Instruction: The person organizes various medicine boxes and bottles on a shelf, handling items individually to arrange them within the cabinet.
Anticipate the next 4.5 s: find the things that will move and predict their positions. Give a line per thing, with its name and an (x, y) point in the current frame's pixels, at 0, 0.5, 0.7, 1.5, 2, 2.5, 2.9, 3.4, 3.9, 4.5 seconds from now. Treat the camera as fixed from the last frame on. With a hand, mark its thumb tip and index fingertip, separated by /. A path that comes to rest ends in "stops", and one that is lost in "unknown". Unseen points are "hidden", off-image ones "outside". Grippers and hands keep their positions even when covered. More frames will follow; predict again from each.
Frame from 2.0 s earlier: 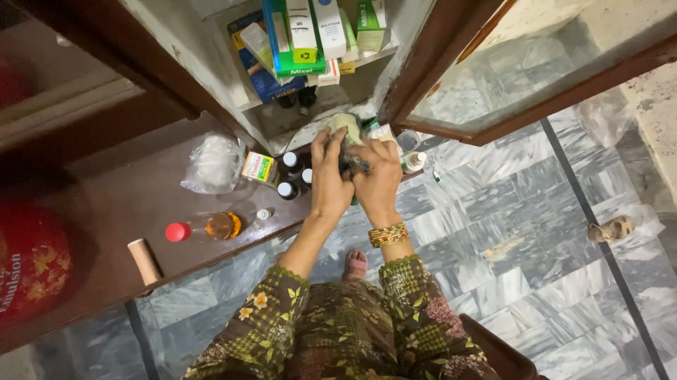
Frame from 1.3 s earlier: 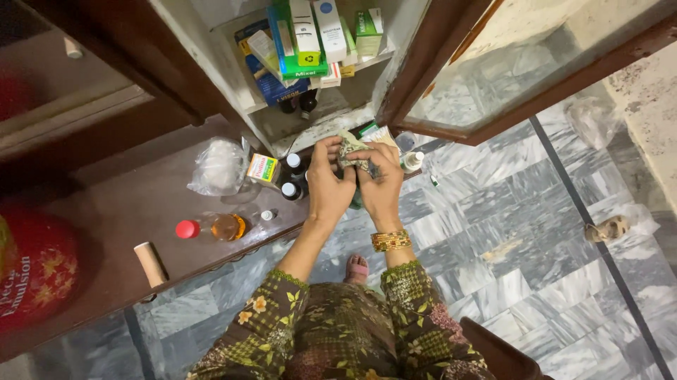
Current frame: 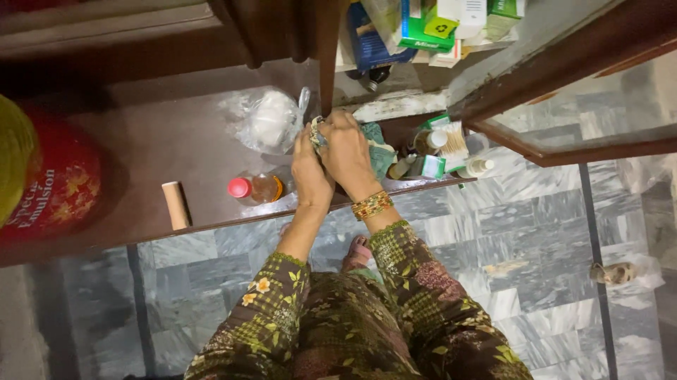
green and beige patterned cloth: (365, 148) (353, 145) (351, 144) (352, 142) (350, 149) (357, 148) (385, 141) (427, 150) (445, 158) (458, 158)
yellow Podina medicine box: hidden hidden hidden hidden (323, 135) (331, 138) (362, 140) (418, 156) (441, 159) (460, 171)
left hand: (320, 149)/(307, 123) (321, 148)/(307, 119) (321, 146)/(307, 121) (321, 148)/(310, 122) (330, 150)/(310, 121) (331, 152)/(324, 113) (358, 152)/(359, 109) (405, 156)/(425, 119) (424, 166)/(451, 128) (454, 180)/(472, 141)
right hand: (329, 144)/(320, 129) (323, 140)/(317, 129) (325, 139)/(329, 120) (328, 140)/(333, 120) (349, 138)/(357, 122) (365, 136)/(359, 115) (383, 135)/(373, 109) (428, 126)/(433, 111) (452, 128)/(451, 124) (467, 127)/(467, 126)

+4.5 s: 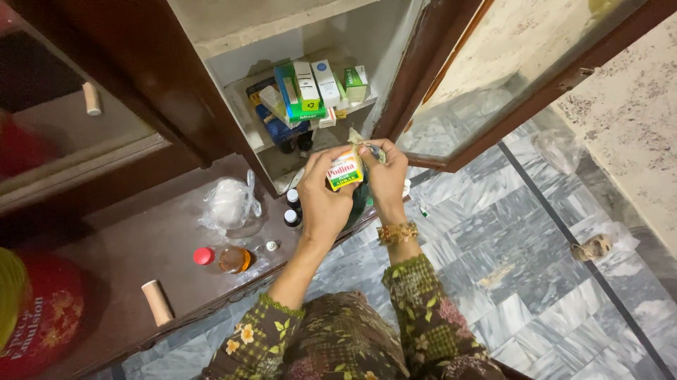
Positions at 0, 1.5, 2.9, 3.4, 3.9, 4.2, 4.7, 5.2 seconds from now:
green and beige patterned cloth: (365, 169) (351, 167) (398, 152) (428, 147) (464, 125) (417, 138) (432, 124) (445, 147)
yellow Podina medicine box: (344, 170) (326, 164) (364, 161) (380, 152) (412, 150) (387, 143) (387, 143) (408, 151)
left hand: (355, 181)/(347, 149) (336, 156)/(328, 150) (364, 145)/(363, 148) (381, 131)/(376, 138) (398, 128)/(396, 129) (367, 124)/(381, 131) (370, 133)/(377, 135) (390, 141)/(397, 140)
right hand: (360, 145)/(361, 145) (351, 157)/(354, 146) (403, 148)/(407, 137) (417, 147)/(421, 133) (461, 122)/(470, 109) (410, 148)/(420, 133) (430, 125)/(440, 110) (447, 140)/(459, 128)

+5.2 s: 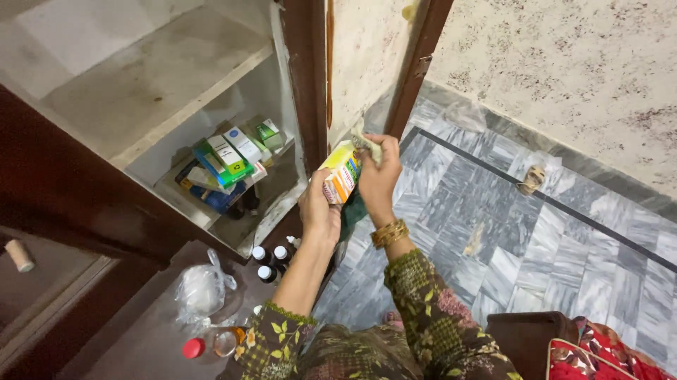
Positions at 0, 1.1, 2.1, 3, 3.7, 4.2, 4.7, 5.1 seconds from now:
green and beige patterned cloth: (363, 158) (381, 144) (347, 169) (329, 157) (320, 184) (328, 195) (326, 193) (323, 187)
yellow Podina medicine box: (341, 173) (380, 151) (347, 154) (331, 181) (301, 206) (295, 212) (294, 210) (285, 205)
left hand: (322, 172)/(329, 168) (347, 156)/(352, 153) (322, 170)/(327, 166) (310, 190)/(313, 186) (293, 215)/(286, 211) (298, 217)/(285, 216) (303, 214)/(283, 215) (299, 209)/(274, 213)
right hand: (362, 152)/(365, 140) (395, 134)/(394, 121) (357, 173)/(358, 160) (334, 158)/(337, 147) (324, 177)/(322, 169) (320, 201)/(314, 183) (315, 199)/(313, 177) (304, 217)/(285, 201)

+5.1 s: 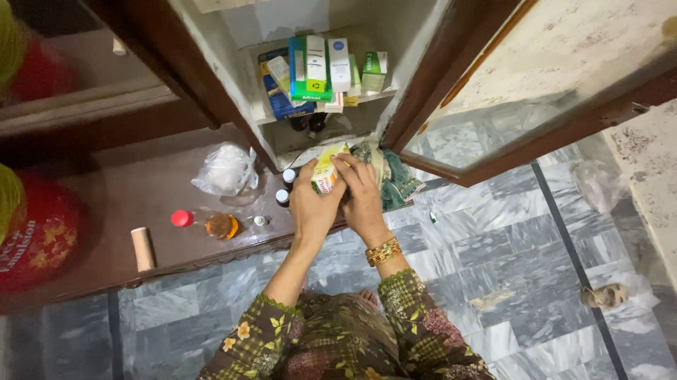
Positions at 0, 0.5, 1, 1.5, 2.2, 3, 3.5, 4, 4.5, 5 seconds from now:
green and beige patterned cloth: (388, 174) (388, 174) (388, 174) (388, 174) (388, 174) (388, 174) (388, 174) (373, 160) (384, 169) (384, 171)
yellow Podina medicine box: (329, 169) (301, 171) (265, 172) (263, 176) (271, 171) (253, 167) stops
green and white medicine box: (352, 194) (352, 194) (352, 194) (352, 194) (352, 194) (352, 194) (352, 194) (352, 194) (348, 186) (341, 176)
left hand: (341, 176)/(315, 159) (319, 185)/(286, 157) (284, 184)/(249, 160) (280, 186)/(248, 167) (278, 178)/(259, 167) (309, 175)/(304, 160) (343, 186)/(346, 168) (342, 200)/(342, 169) (340, 195)/(341, 170) (350, 182)/(333, 166)
right hand: (340, 187)/(334, 159) (315, 178)/(308, 150) (282, 182)/(268, 153) (279, 185)/(264, 156) (280, 182)/(273, 152) (314, 174)/(310, 148) (350, 182)/(348, 144) (379, 173)/(378, 147) (393, 188)/(410, 150) (402, 180)/(400, 156)

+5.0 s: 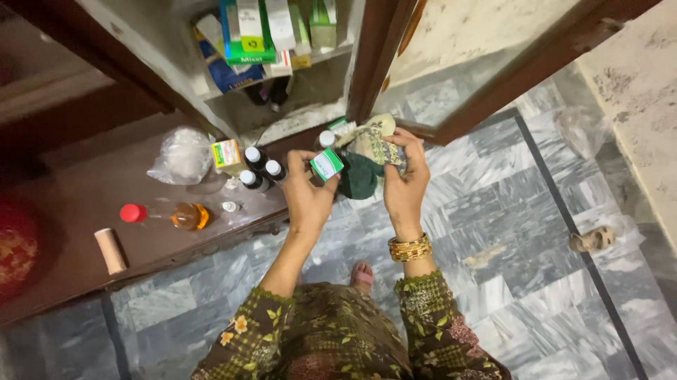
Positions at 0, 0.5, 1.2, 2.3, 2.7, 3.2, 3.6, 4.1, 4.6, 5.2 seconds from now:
green and beige patterned cloth: (370, 155) (371, 132) (371, 130) (369, 135) (365, 136) (337, 127) (342, 127) (358, 141) (358, 151) (360, 163)
green and white medicine box: (326, 165) (352, 143) (345, 139) (323, 133) (332, 129) (321, 144) (322, 142) (320, 131) (326, 139) (323, 136)
left hand: (336, 172)/(316, 156) (359, 156)/(348, 114) (343, 152)/(342, 107) (322, 131)/(310, 114) (347, 148)/(323, 110) (330, 150)/(322, 138) (325, 148)/(323, 136) (348, 142)/(318, 94) (346, 156)/(321, 115) (332, 152)/(302, 123)
right hand: (390, 166)/(386, 140) (376, 125)/(372, 122) (375, 133)/(376, 128) (368, 126)/(373, 116) (371, 119)/(380, 104) (356, 161)/(347, 146) (350, 163)/(339, 150) (370, 130)/(374, 123) (356, 132)/(361, 126) (371, 127)/(374, 124)

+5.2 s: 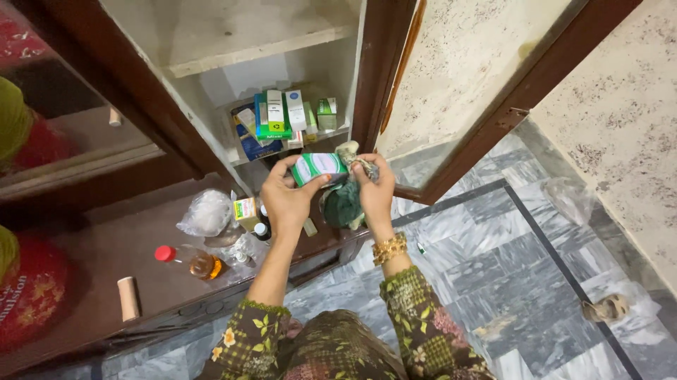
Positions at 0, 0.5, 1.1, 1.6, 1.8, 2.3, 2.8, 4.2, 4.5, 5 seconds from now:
green and beige patterned cloth: (347, 188) (342, 176) (332, 197) (339, 201) (348, 189) (336, 182) (328, 181) (338, 170) stops
green and white medicine box: (318, 168) (314, 176) (319, 173) (316, 175) (310, 180) (307, 189) (304, 192) (308, 197) (311, 208) (309, 210)
left hand: (325, 178)/(303, 159) (321, 170)/(299, 158) (321, 169)/(308, 154) (325, 179)/(306, 159) (322, 184)/(304, 163) (312, 200)/(303, 175) (311, 202)/(298, 178) (311, 208)/(301, 185) (311, 218)/(302, 197) (306, 222)/(299, 200)
right hand: (354, 161)/(355, 159) (346, 170)/(351, 159) (348, 167)/(342, 160) (342, 174)/(344, 173) (346, 171)/(352, 166) (340, 181)/(342, 164) (331, 185)/(332, 162) (316, 205)/(311, 183) (315, 215)/(313, 195) (313, 218)/(311, 199)

